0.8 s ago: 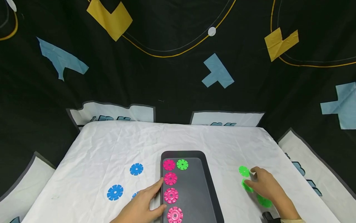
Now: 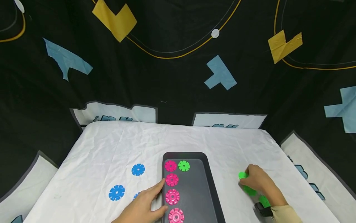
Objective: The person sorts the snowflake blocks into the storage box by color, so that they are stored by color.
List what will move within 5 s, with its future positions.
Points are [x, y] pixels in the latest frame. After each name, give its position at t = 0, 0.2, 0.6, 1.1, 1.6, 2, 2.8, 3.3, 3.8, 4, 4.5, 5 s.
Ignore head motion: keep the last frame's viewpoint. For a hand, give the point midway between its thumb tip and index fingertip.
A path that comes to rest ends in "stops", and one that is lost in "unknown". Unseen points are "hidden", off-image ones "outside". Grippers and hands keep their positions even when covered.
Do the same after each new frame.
green snowflake block: [244, 177] [242, 176] [235, 169] [222, 165] [209, 165] [200, 168] [186, 178] stops
right hand: [238, 177] [237, 176] [229, 169] [216, 164] [204, 165] [195, 168] [182, 177] [181, 178] [193, 170] [201, 168] [225, 172] [240, 187]

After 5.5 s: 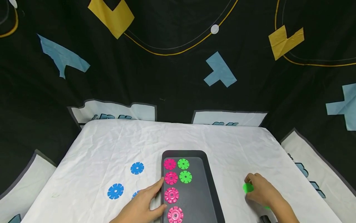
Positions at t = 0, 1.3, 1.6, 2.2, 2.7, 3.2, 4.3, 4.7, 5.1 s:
green snowflake block: [249, 188] [237, 180] [230, 177] [209, 177] [192, 192] [187, 193] stops
right hand: [241, 188] [228, 178] [222, 176] [201, 177] [186, 193] [180, 194] [204, 184] [218, 184] [232, 187]

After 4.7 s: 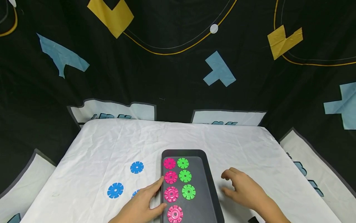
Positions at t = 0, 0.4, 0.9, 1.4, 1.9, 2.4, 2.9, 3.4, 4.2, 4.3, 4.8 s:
green snowflake block: [265, 199] [265, 199] [265, 199] [266, 200] [264, 201] [253, 197] [237, 190] [213, 192] [189, 209] stops
right hand: [217, 183] [231, 185] [248, 193] [258, 200] [256, 201] [245, 197] [230, 191] [207, 192] [183, 209] [182, 210] [184, 206]

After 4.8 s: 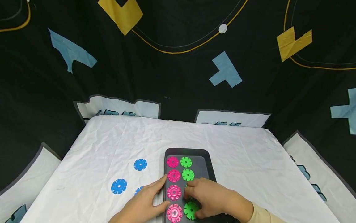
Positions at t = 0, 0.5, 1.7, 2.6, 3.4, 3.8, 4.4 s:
left hand: [166, 186] [165, 186] [166, 186] [165, 185] [138, 161] [139, 165] [143, 161]
right hand: [186, 205] [192, 189] [196, 172] [207, 176] stops

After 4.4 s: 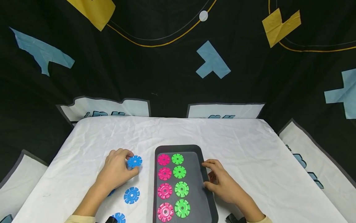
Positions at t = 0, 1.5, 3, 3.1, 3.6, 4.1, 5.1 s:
blue snowflake block: [135, 162] [192, 155] [191, 159] stops
left hand: [131, 161] [188, 155] [189, 147] [185, 147] [159, 149] [133, 155] [109, 190]

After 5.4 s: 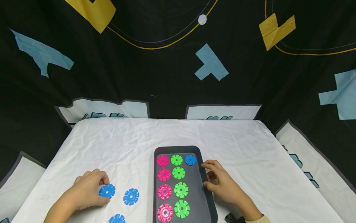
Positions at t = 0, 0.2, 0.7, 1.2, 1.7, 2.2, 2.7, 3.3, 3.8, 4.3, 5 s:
blue snowflake block: [107, 191] [108, 191] [111, 190] [109, 187] [110, 189] [128, 178] [154, 168] [182, 163] [196, 169] [196, 172] [194, 172]
left hand: [106, 192] [107, 192] [112, 191] [114, 188] [115, 190] [131, 178] [156, 169] [182, 163] [194, 171] [193, 172] [191, 165]

